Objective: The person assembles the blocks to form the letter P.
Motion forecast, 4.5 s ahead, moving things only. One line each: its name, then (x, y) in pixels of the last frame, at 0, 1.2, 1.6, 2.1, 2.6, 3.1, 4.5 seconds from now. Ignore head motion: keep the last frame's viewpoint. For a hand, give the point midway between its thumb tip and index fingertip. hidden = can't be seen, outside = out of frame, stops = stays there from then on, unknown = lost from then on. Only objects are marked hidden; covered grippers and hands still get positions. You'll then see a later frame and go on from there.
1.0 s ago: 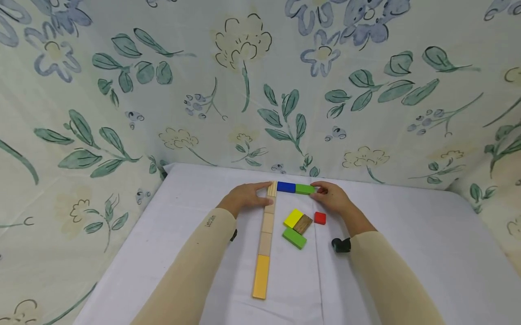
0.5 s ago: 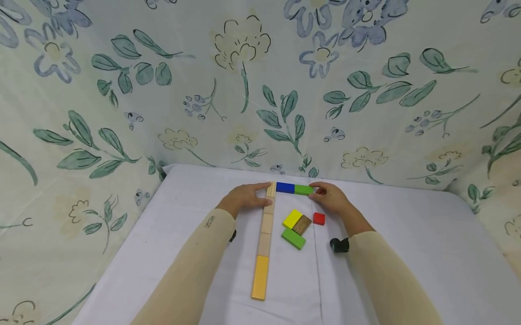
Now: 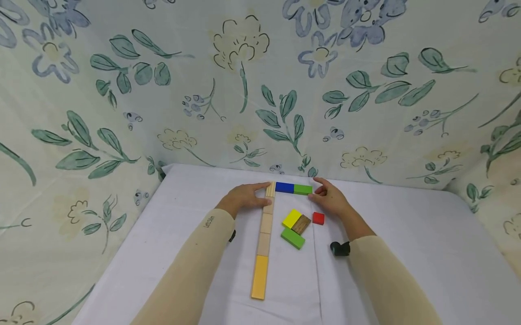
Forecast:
brown wooden block: (301, 225) (300, 225) (302, 222) (304, 220) (315, 205) stops
right hand: (316, 188) (307, 223) (309, 221) (309, 223) (320, 209) (322, 205) (322, 204)

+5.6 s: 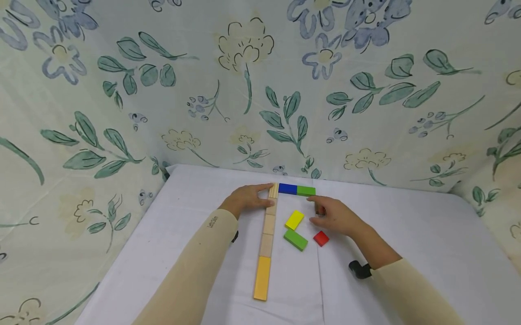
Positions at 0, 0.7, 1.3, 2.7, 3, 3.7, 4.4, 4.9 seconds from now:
small red square block: (322, 238) (322, 238) (322, 238) (322, 238) (322, 238) (319, 234) (303, 224) (302, 224)
right hand: (313, 212) (299, 224) (294, 226) (300, 226) (312, 231) (324, 240) (309, 230) (307, 229)

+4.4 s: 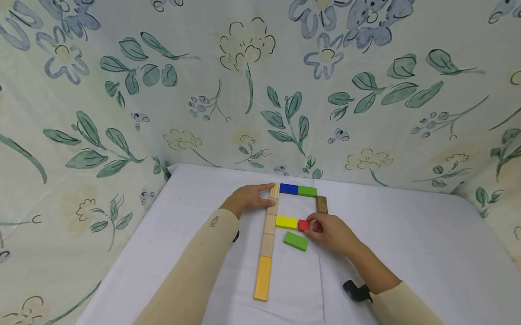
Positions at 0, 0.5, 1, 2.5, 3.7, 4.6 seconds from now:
green rectangular block: (296, 241) (296, 241) (296, 241) (292, 244) (307, 224) (319, 222)
right hand: (310, 230) (308, 230) (307, 230) (299, 250) (313, 230) (325, 228)

